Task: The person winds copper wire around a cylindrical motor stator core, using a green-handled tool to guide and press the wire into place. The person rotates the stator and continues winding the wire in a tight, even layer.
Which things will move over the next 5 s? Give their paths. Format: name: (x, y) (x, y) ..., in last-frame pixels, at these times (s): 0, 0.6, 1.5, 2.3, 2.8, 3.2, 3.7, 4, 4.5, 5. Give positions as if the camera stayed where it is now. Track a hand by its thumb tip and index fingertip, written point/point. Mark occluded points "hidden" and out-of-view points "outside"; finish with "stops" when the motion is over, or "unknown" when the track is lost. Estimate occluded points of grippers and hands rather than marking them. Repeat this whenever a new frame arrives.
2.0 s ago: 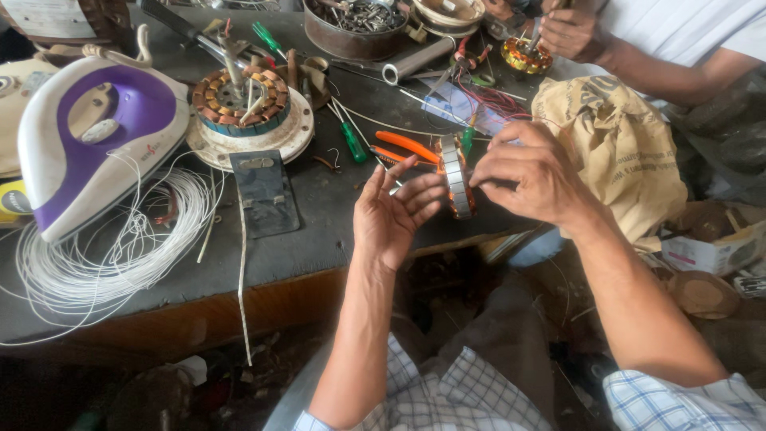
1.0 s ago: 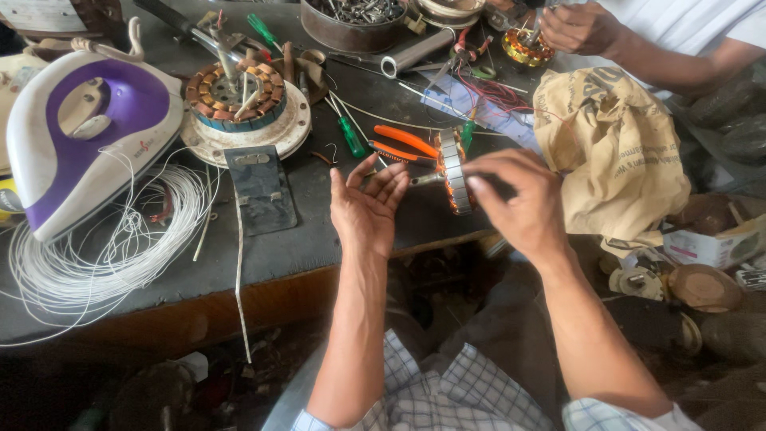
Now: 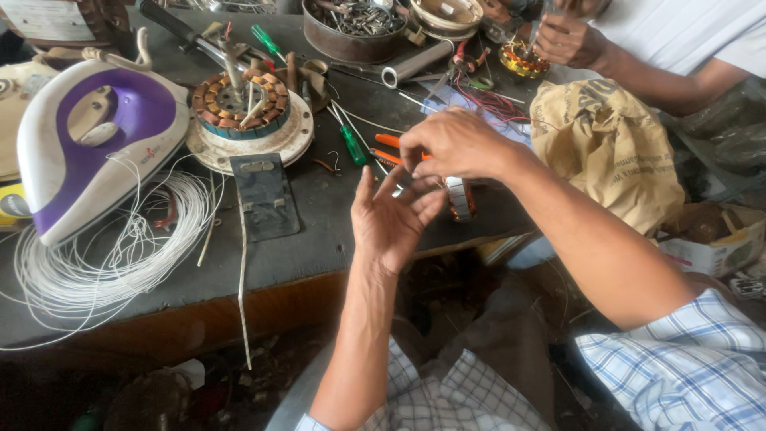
copper-wound steel stator with shaft: (458, 188) (461, 187) (459, 178) (462, 179) (470, 177) (481, 175) (479, 184) (481, 195) (481, 192) (486, 186)
thin copper wire strand: (409, 172) (450, 170) (472, 189) (479, 190) (486, 192) (496, 189) (459, 189) (433, 195) (426, 177) (478, 173)
left hand: (364, 167)/(414, 163) (355, 167)/(412, 159) (372, 167)/(428, 167) (361, 174)/(431, 168) (371, 172)/(437, 166) (374, 170)/(439, 166) (361, 163)/(424, 163) (343, 166)/(402, 158) (373, 185)/(424, 174) (388, 180)/(432, 169)
right hand: (419, 175)/(415, 166) (459, 178)/(456, 168) (483, 190)/(480, 186) (486, 197)/(485, 183) (490, 198)/(492, 189) (504, 194)/(504, 182) (479, 186)/(479, 169) (453, 200)/(444, 192) (434, 176)/(426, 166) (485, 176)/(482, 168)

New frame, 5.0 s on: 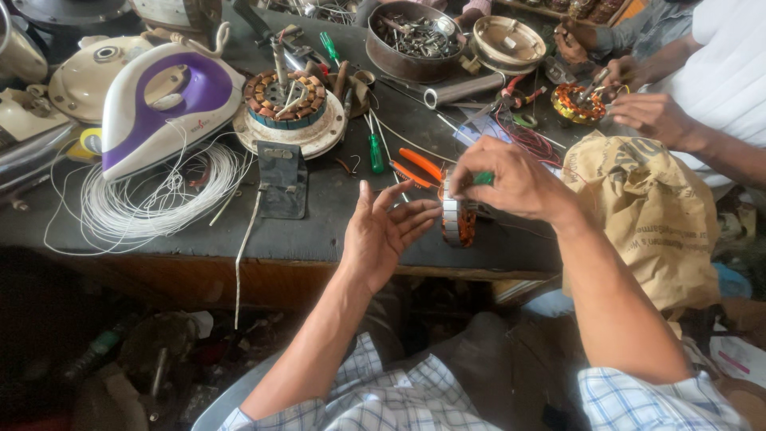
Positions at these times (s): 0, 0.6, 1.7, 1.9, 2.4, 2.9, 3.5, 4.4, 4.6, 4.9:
thin copper wire strand: (450, 194) (465, 218) (407, 213) (405, 202) (425, 190) (462, 200) (466, 218) (423, 211) (421, 211) (413, 209)
left hand: (359, 181)/(413, 181) (359, 182)/(418, 185) (323, 170)/(376, 169) (337, 172)/(395, 176) (356, 176)/(415, 181) (360, 183)/(417, 179) (362, 188)/(419, 185) (322, 178)/(389, 185) stops
right hand: (457, 199)/(454, 189) (476, 223)/(471, 214) (422, 220)/(419, 214) (419, 206)/(409, 198) (431, 190)/(427, 183) (464, 206)/(464, 193) (476, 220)/(473, 217) (474, 192)/(468, 187) (444, 203)/(439, 196) (431, 211)/(433, 203)

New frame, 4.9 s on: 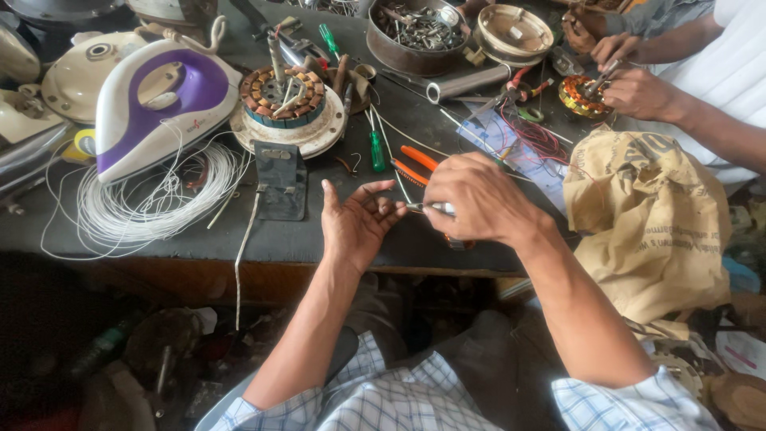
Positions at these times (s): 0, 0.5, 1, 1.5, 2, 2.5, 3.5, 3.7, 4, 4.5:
thin copper wire strand: (414, 211) (413, 210) (403, 202) (406, 186) (441, 198) (460, 213) (471, 211) (427, 211) (412, 209) (412, 206)
left hand: (321, 179)/(390, 186) (322, 181)/(388, 185) (337, 190)/(396, 188) (346, 195)/(410, 192) (344, 189)/(408, 191) (350, 185)/(413, 187) (327, 191)/(397, 187) (320, 193)/(387, 183) (314, 193)/(380, 183) (325, 193)/(390, 187)
right hand: (433, 213)/(435, 204) (425, 220)/(423, 199) (419, 206)/(411, 195) (413, 185)/(408, 176) (451, 205)/(445, 195) (472, 223)/(463, 207) (479, 217)/(477, 202) (477, 206)/(473, 192) (427, 212)/(422, 206) (421, 205)/(415, 199)

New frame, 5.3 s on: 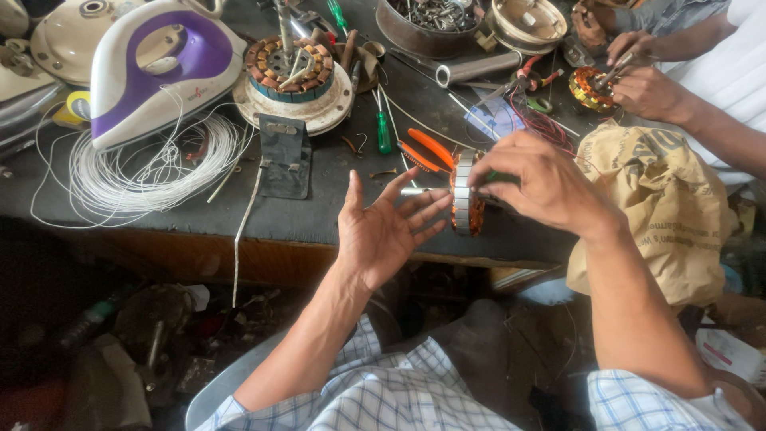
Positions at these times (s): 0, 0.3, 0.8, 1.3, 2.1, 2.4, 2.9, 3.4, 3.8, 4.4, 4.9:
thin copper wire strand: (472, 186) (474, 202) (482, 204) (440, 203) (419, 194) (414, 170) (450, 173) (437, 172) (424, 169) (454, 179) (451, 181)
left hand: (346, 170)/(419, 168) (345, 166)/(420, 165) (349, 167)/(433, 172) (340, 149)/(414, 185) (326, 138)/(403, 154) (347, 159)/(417, 165) (344, 156)/(418, 163) stops
right hand: (483, 195)/(473, 179) (485, 209)/(478, 199) (488, 207)/(489, 199) (497, 201)/(497, 190) (432, 181)/(420, 184) (431, 166)/(420, 164) (458, 171)/(455, 171) (442, 164)/(441, 162) (431, 162)/(438, 164) (462, 183)/(454, 168) (461, 192)/(456, 174)

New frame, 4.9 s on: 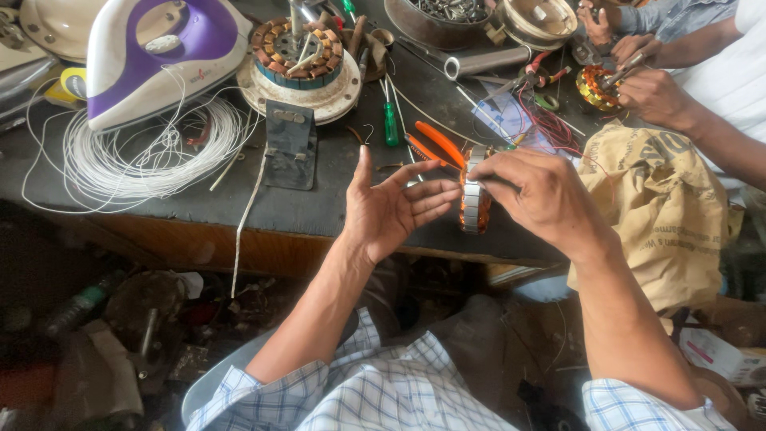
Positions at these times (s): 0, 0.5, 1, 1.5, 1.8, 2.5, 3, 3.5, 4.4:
copper-wound steel stator with shaft: (475, 190) (476, 189) (480, 190) (480, 191) (474, 193) (474, 193) (474, 193) (474, 193) (460, 193)
thin copper wire strand: (470, 177) (485, 188) (489, 204) (440, 203) (439, 201) (435, 199) (433, 197) (423, 196) (404, 166)
left hand: (356, 145)/(437, 161) (358, 147)/(438, 161) (360, 149)/(433, 160) (346, 144)/(413, 173) (343, 144)/(409, 169) (338, 144)/(404, 168) (336, 143)/(403, 165) (332, 141)/(399, 166) (344, 148)/(416, 156)
right hand: (480, 189)/(476, 170) (497, 196)/(492, 181) (501, 204)/(495, 202) (498, 204)/(497, 198) (492, 183)/(489, 171) (434, 163)/(447, 147) (451, 179)/(434, 164) (444, 197)/(440, 178) (415, 164)/(413, 157)

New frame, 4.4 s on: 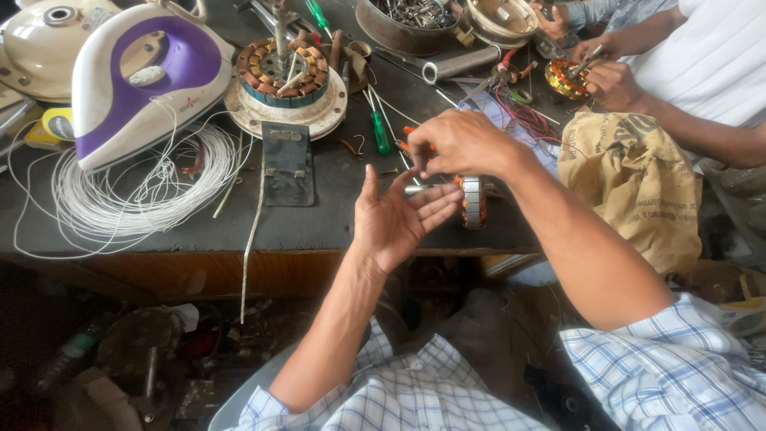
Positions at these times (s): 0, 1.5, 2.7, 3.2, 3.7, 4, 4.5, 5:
thin copper wire strand: (418, 172) (469, 177) (420, 196) (427, 175) (443, 171) (477, 178) (482, 191) (484, 199)
left hand: (362, 162)/(427, 163) (366, 161)/(425, 157) (313, 155)/(387, 166) (341, 160)/(410, 160) (356, 163)/(427, 164) (371, 164)/(423, 159) (389, 170)/(431, 155) (352, 172)/(434, 171)
right hand: (428, 170)/(425, 164) (479, 191)/(471, 178) (460, 201)/(457, 185) (436, 181)/(432, 173) (450, 175)/(452, 165) (481, 182)/(479, 172) (491, 199)/(489, 189) (491, 204)/(491, 196)

